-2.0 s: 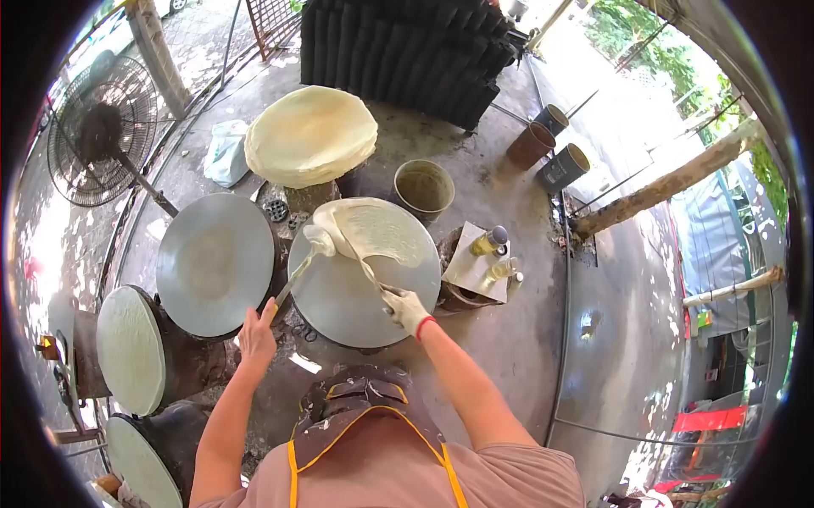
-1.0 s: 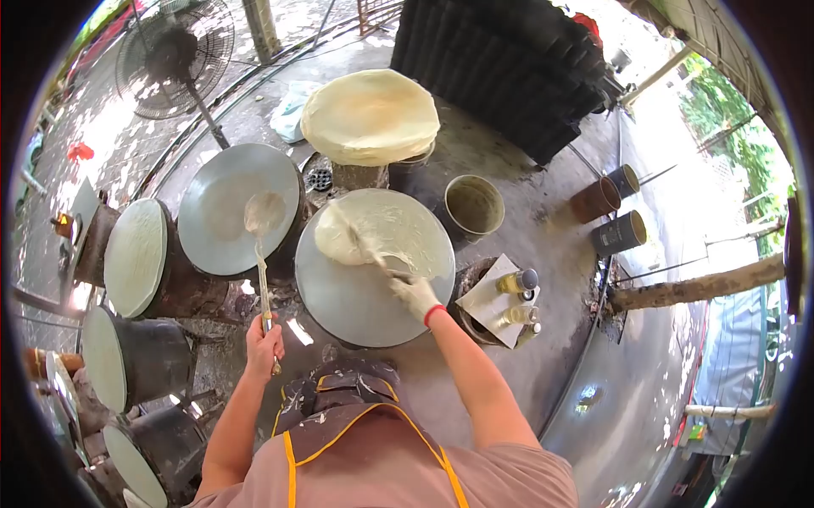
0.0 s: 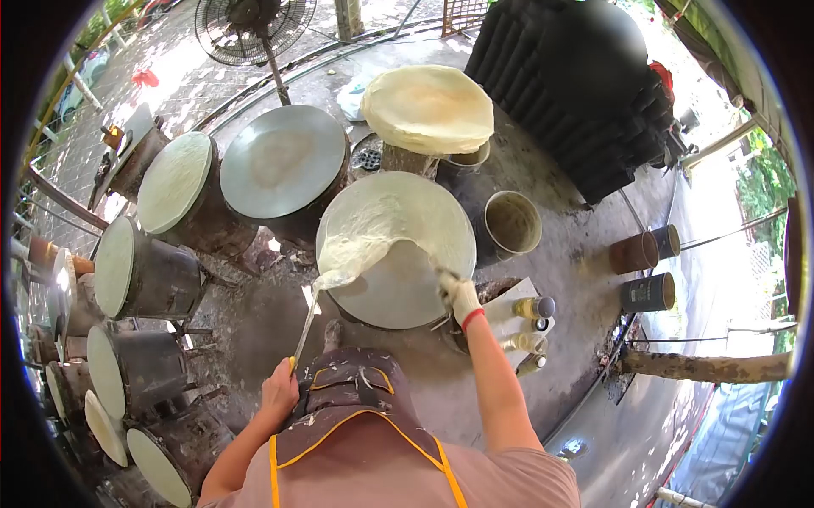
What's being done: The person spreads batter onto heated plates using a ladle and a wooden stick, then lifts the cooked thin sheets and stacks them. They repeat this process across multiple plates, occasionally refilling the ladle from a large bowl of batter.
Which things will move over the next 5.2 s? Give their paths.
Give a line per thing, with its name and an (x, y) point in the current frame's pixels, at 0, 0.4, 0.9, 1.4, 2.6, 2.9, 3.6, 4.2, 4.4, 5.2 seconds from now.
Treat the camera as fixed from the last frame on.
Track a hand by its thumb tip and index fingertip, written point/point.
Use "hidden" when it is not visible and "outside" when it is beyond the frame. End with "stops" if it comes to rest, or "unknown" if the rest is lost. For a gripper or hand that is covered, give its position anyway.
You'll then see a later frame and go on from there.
long-handled metal ladle: (308, 324) (311, 329) (255, 290) (170, 309) (286, 393) (283, 380) (292, 365) (314, 358) (328, 324) (281, 332)
flat wooden spreading stick: (440, 273) (435, 307) (301, 328) (331, 326) (381, 372) (456, 318) (424, 335) (430, 306) (429, 350) (401, 345)
left hand: (293, 375)/(290, 361) (294, 378)/(291, 361) (234, 352)/(237, 337) (170, 351)/(176, 343) (283, 434)/(291, 424) (277, 420)/(283, 410) (281, 396)/(287, 391) (313, 387)/(311, 386) (330, 360)/(326, 356) (275, 357)/(281, 358)
right hand: (435, 274)/(431, 271) (428, 312)/(424, 307) (296, 329)/(297, 322) (325, 325)/(328, 322) (390, 394)/(392, 386) (453, 328)/(459, 320) (420, 334)/(424, 326) (431, 314)/(432, 308) (429, 357)/(425, 351) (395, 343)/(396, 331)

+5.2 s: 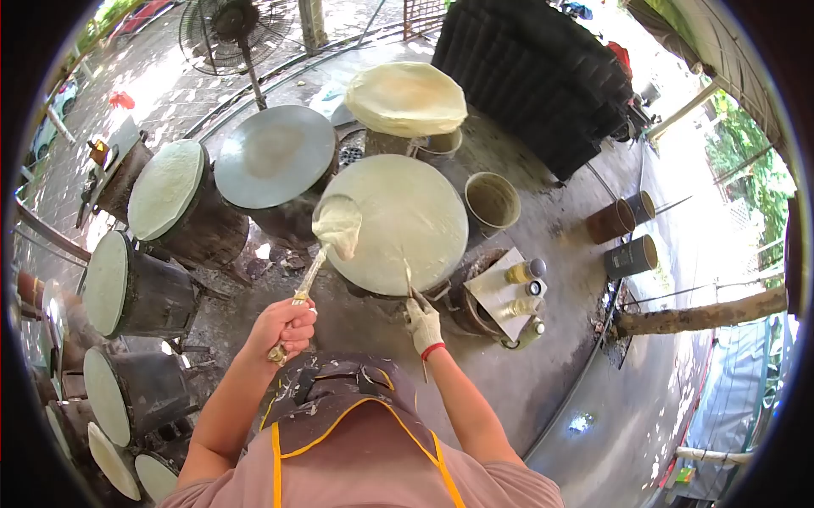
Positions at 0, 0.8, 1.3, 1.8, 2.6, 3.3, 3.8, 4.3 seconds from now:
long-handled metal ladle: (310, 276) (272, 124) (248, 117) (227, 126) (191, 137) (155, 181) (154, 200) (155, 209)
flat wooden spreading stick: (413, 302) (295, 170) (285, 157) (270, 145) (261, 141) (271, 168) (292, 152) (297, 152)
left hand: (305, 302)/(311, 303) (248, 149)/(252, 145) (222, 143)/(230, 131) (198, 150)/(211, 132) (172, 168)/(175, 150) (161, 200)/(163, 198) (161, 220)/(165, 218) (158, 232)/(162, 228)
right hand: (409, 300)/(407, 290) (286, 178)/(298, 176) (278, 157)/(286, 157) (264, 149)/(271, 149) (264, 143)/(268, 147) (286, 162)/(287, 170) (296, 147)/(296, 155) (293, 152)/(296, 159)

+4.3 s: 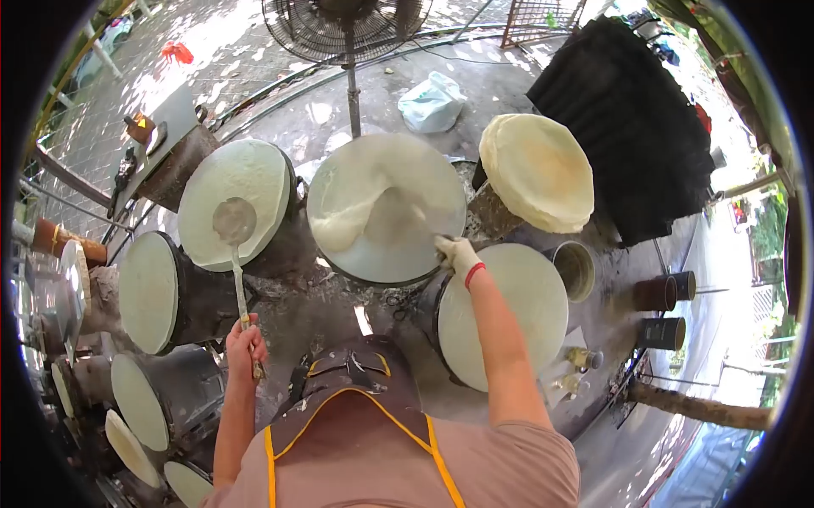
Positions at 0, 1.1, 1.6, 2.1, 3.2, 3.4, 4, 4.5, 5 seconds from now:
long-handled metal ladle: (240, 290) (180, 315) (232, 343) (275, 347) (285, 317) (302, 323) (316, 298) (312, 293) (228, 344)
flat wooden spreading stick: (438, 237) (310, 305) (395, 323) (401, 328) (417, 265) (418, 268) (427, 261) (413, 308) (401, 289)
left hand: (252, 328)/(255, 317) (180, 350)/(187, 340) (235, 381)/(242, 368) (279, 391)/(286, 377) (277, 355)/(283, 345) (295, 359)/(301, 352) (320, 331)/(319, 328) (316, 328)/(318, 322) (237, 376)/(241, 369)
right hand: (434, 238)/(433, 245) (305, 304)/(311, 306) (392, 328)/(393, 330) (408, 343)/(408, 338) (411, 274)/(417, 268) (419, 266)/(426, 261) (419, 263)/(415, 260) (406, 311)/(406, 301) (394, 286)/(399, 282)

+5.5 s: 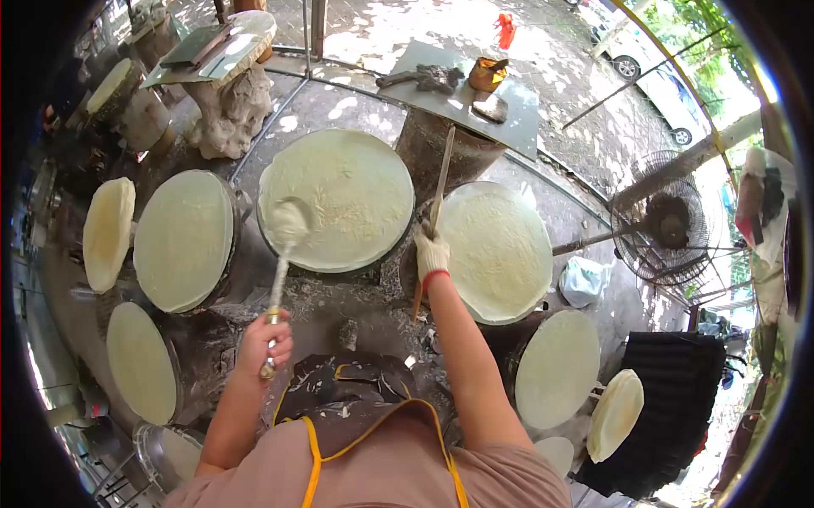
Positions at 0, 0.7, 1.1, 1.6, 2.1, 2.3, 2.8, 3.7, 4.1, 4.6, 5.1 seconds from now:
long-handled metal ladle: (279, 284) (231, 267) (225, 264) (217, 266) (259, 253) (308, 243) (369, 249) (485, 337) (541, 364) (552, 369) (541, 382)
flat wooden spreading stick: (434, 218) (412, 242) (413, 225) (405, 187) (508, 243) (555, 293) (544, 296) (697, 420) (601, 446) (614, 420) (602, 375)
thin round pale cooked sheet: (336, 199) (336, 199) (334, 198) (330, 192) (436, 223) (499, 249) (502, 250) (667, 420) (638, 433) (637, 430) (640, 425)
thin round pale cooked sheet: (493, 251) (493, 251) (493, 251) (493, 251) (493, 251) (490, 256) (481, 266) (662, 420) hidden hidden hidden
left hand: (283, 327)/(284, 314) (234, 298)/(239, 289) (226, 295)/(231, 287) (219, 295)/(224, 288) (253, 281)/(262, 274) (293, 271)/(305, 264) (350, 277)/(359, 272) (470, 356)/(478, 351) (526, 386)/(529, 379) (539, 390)/(539, 384) (526, 410)/(532, 401)
right hand: (419, 233)/(424, 229) (396, 239)/(407, 237) (404, 212)/(408, 216) (383, 193)/(387, 195) (488, 244)/(486, 246) (535, 289)/(534, 292) (534, 293)/(536, 295) (687, 422)/(685, 424) (600, 444)/(605, 445) (615, 428)/(614, 427) (595, 393)/(603, 386)

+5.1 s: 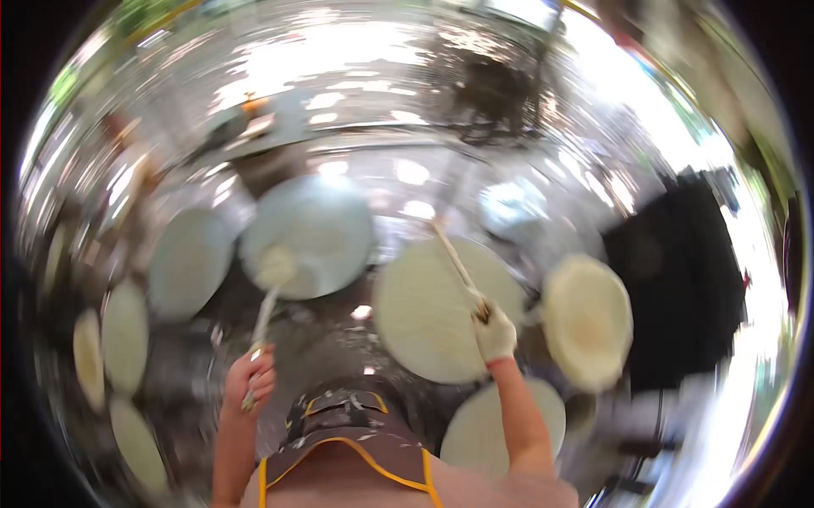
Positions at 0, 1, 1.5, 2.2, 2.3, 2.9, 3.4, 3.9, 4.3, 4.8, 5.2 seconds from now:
long-handled metal ladle: (263, 324) outside outside hidden hidden hidden hidden hidden outside outside hidden
flat wooden spreading stick: (471, 290) outside outside hidden hidden hidden hidden outside outside outside hidden
left hand: (260, 357)/(270, 348) outside outside unknown
right hand: (477, 314)/(485, 301) outside outside unknown

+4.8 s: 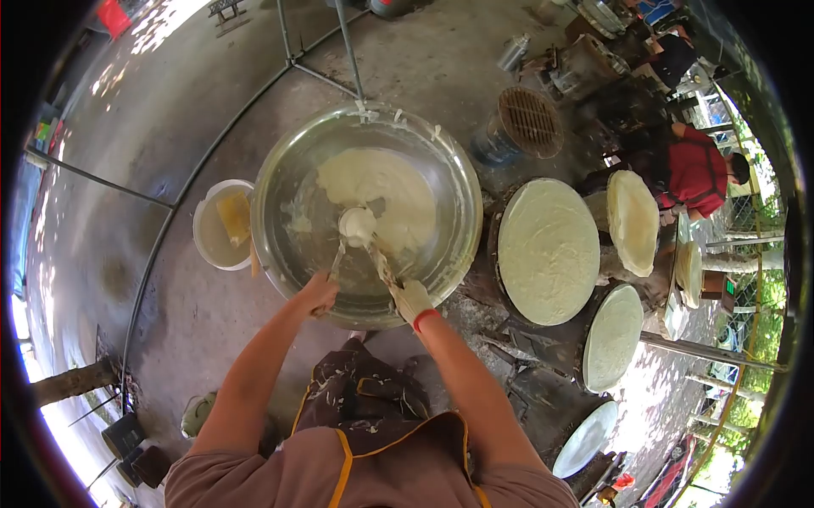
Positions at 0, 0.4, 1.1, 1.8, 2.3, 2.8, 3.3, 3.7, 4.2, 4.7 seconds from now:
long-handled metal ladle: (338, 258) (275, 178) (578, 430) outside outside outside outside outside outside (567, 502)
flat wooden spreading stick: (388, 276) (474, 252) (567, 436) outside outside outside outside outside outside outside
left hand: (337, 288)/(335, 284) (262, 315)/(260, 299) (529, 471)/(530, 465) outside outside outside (555, 503)/(555, 507) (568, 498)/outside (575, 491)/(573, 500) (574, 488)/(575, 496)
right hand: (391, 286)/(390, 288) (481, 311)/(465, 285) (555, 461)/(554, 441) outside outside outside outside outside outside outside

